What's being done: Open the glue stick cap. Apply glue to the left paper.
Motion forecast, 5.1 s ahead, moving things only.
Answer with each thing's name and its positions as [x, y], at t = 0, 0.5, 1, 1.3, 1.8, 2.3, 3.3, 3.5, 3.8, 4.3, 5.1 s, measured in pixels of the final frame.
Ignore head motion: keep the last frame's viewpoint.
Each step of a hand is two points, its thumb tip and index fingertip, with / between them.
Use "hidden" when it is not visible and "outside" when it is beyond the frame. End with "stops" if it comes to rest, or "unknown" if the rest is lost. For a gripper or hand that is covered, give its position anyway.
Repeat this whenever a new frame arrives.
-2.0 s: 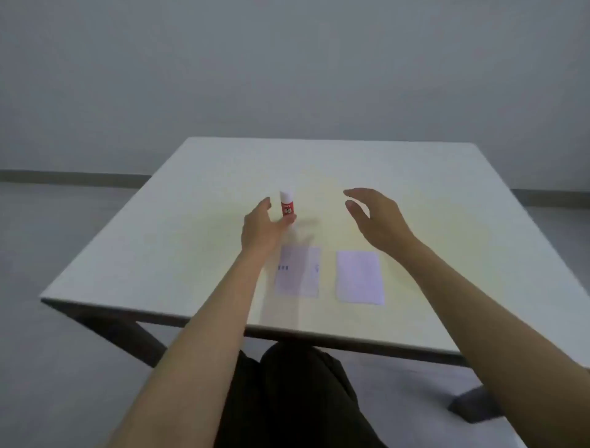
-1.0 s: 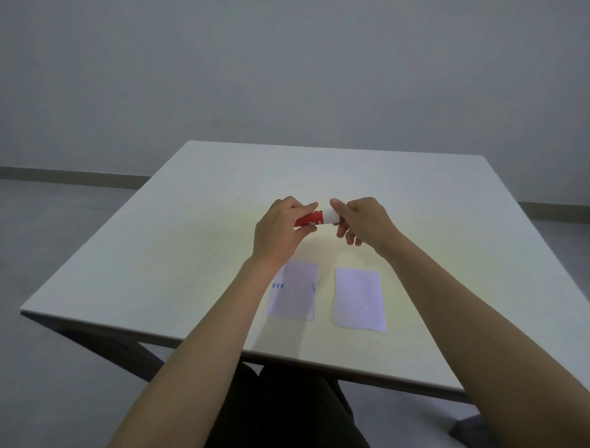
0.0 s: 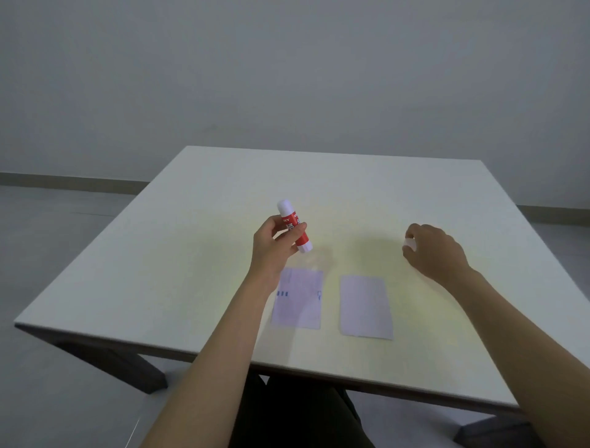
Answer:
red and white glue stick: [295, 226] [301, 228] [301, 233] [303, 237] [301, 237] [325, 241] [291, 257] [286, 267] [283, 289] [293, 255] [306, 254]
left hand: [304, 227]/[298, 225] [308, 223]/[302, 211] [308, 232]/[309, 221] [306, 233]/[311, 221] [303, 235]/[308, 224] [273, 307]/[279, 255] [280, 311]/[291, 262] [279, 310]/[292, 269] [279, 312]/[289, 262] stops
right hand: [412, 244]/[414, 240] [306, 259]/[318, 233] [309, 255]/[309, 255] [313, 252]/[303, 267] [320, 233]/[293, 243] [324, 234]/[322, 238] [285, 254]/[292, 257] [278, 267]/[288, 269] [274, 291]/[281, 290] [286, 256]/[294, 259] [300, 255]/[306, 260]

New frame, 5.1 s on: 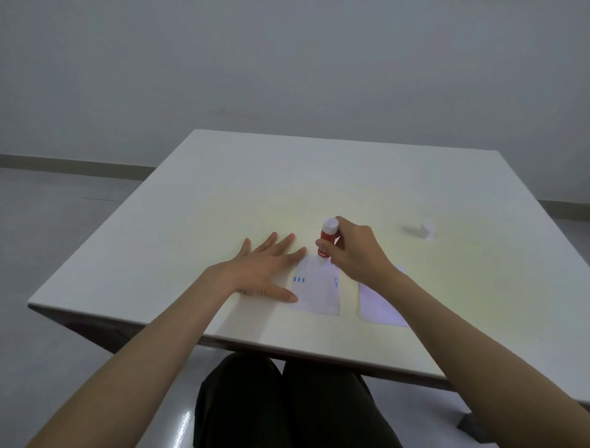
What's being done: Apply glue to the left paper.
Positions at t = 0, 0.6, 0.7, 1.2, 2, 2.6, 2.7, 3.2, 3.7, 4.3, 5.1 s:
red and white glue stick: [327, 240] [332, 253] [336, 243] [335, 249] [333, 289] [335, 266] [330, 280] [310, 276] [331, 240] [332, 249] [350, 240]
left hand: [296, 297]/[304, 245] [295, 299]/[304, 246] [296, 299]/[305, 246] [297, 296]/[311, 250] [296, 300]/[311, 253] [297, 303]/[309, 248] [297, 303]/[308, 246] [296, 306]/[312, 255] [298, 304]/[308, 249] stops
right hand: [321, 240]/[327, 246] [324, 253]/[330, 256] [328, 242]/[335, 247] [328, 250]/[334, 252] [321, 291]/[331, 292] [324, 269]/[336, 267] [321, 281]/[331, 280] [302, 277]/[306, 277] [323, 243]/[332, 243] [324, 252]/[331, 252] [344, 240]/[349, 244]

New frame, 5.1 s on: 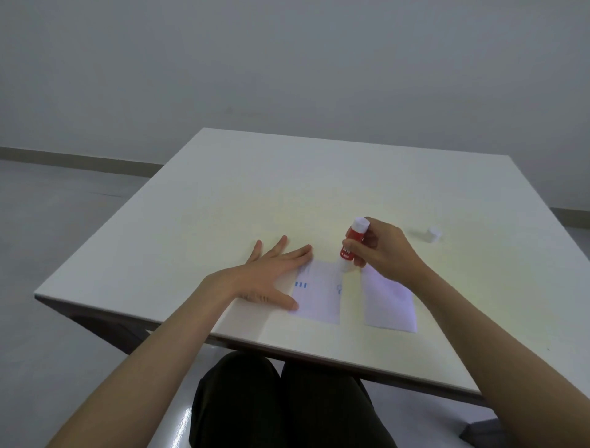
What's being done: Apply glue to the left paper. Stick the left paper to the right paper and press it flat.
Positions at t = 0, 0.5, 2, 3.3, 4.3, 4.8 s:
red and white glue stick: [353, 241] [355, 238] [290, 214] stops
paper slip with printed text and blue marks: [317, 291] [317, 291] [325, 279] [391, 280] [408, 284] [408, 294]
left hand: [298, 305]/[311, 247] [309, 281]/[315, 241] [292, 216]/[294, 203] [378, 252]/[377, 248] [370, 271]/[366, 266] [374, 280]/[368, 270]
right hand: [347, 242]/[352, 245] [362, 233]/[360, 236] [320, 282]/[327, 251] [380, 245]/[377, 252] [420, 264]/[416, 269] [420, 273]/[419, 279]

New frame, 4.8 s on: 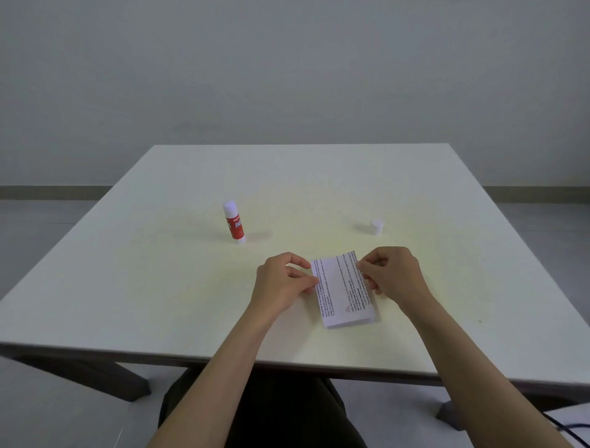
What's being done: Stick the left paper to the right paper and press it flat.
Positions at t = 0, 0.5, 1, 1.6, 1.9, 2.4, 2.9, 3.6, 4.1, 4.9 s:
paper slip with printed text and blue marks: [343, 288] [345, 292] [345, 292] [346, 293] [333, 288] [307, 288] [296, 292] stops
left hand: [318, 278]/[311, 270] [317, 283]/[311, 271] [317, 285]/[312, 270] [344, 307]/[336, 264] [333, 307]/[323, 262] [307, 305]/[303, 260] [306, 304]/[299, 256] [308, 310]/[297, 254] [309, 309]/[296, 251] [299, 304]/[295, 254]
right hand: [363, 266]/[361, 272] [364, 271]/[363, 277] [367, 275]/[364, 281] [365, 274]/[364, 278] [362, 269]/[360, 280] [350, 327]/[329, 324] [336, 284]/[323, 262] [326, 289]/[317, 255] [327, 335]/[315, 306] [314, 298]/[302, 267]

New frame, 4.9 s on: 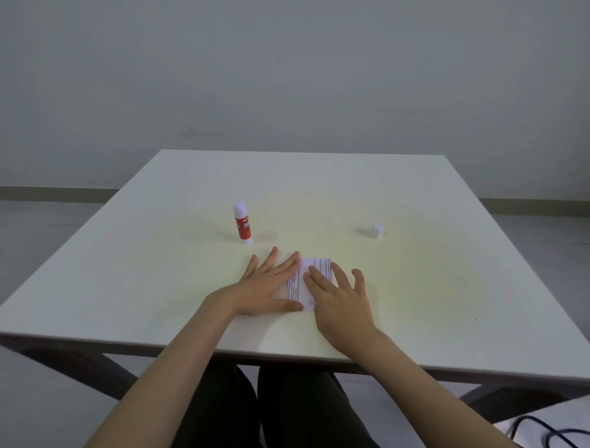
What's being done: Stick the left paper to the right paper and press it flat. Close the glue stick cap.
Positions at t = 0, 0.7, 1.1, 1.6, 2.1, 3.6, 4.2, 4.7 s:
red and white glue stick: [243, 224] [243, 224] [243, 224] [243, 224] [243, 224] [277, 236] [288, 241] [287, 243]
left hand: [304, 301]/[300, 254] [301, 309]/[296, 250] [301, 310]/[294, 251] [300, 309]/[293, 251] [300, 308]/[292, 251] [279, 231]/[285, 233] [296, 238]/[286, 234] [302, 229]/[278, 235]
right hand: [318, 295]/[307, 266] [302, 290]/[291, 263] [323, 305]/[302, 284] [332, 328]/[316, 307] [330, 279]/[322, 259] [295, 260]/[287, 233] [281, 266]/[296, 262] [290, 274]/[312, 251]

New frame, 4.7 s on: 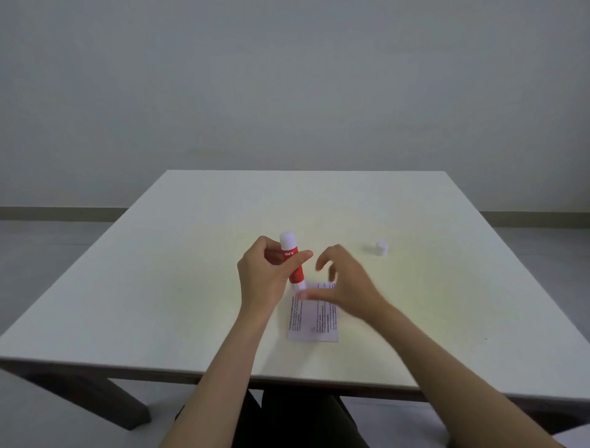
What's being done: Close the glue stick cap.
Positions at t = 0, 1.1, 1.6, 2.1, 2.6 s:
red and white glue stick: [293, 263] [288, 262] [289, 265] [289, 267] [281, 252]
white glue stick cap: [382, 248] [326, 254] [315, 258] [311, 261] [284, 236]
left hand: [308, 250]/[285, 255] [303, 265]/[306, 248] [301, 274]/[305, 251] [303, 277]/[305, 259] [295, 255]/[278, 247]
right hand: [297, 295]/[318, 271] [324, 262]/[327, 250] [316, 260]/[313, 254] [308, 248]/[322, 262] [312, 237]/[337, 263]

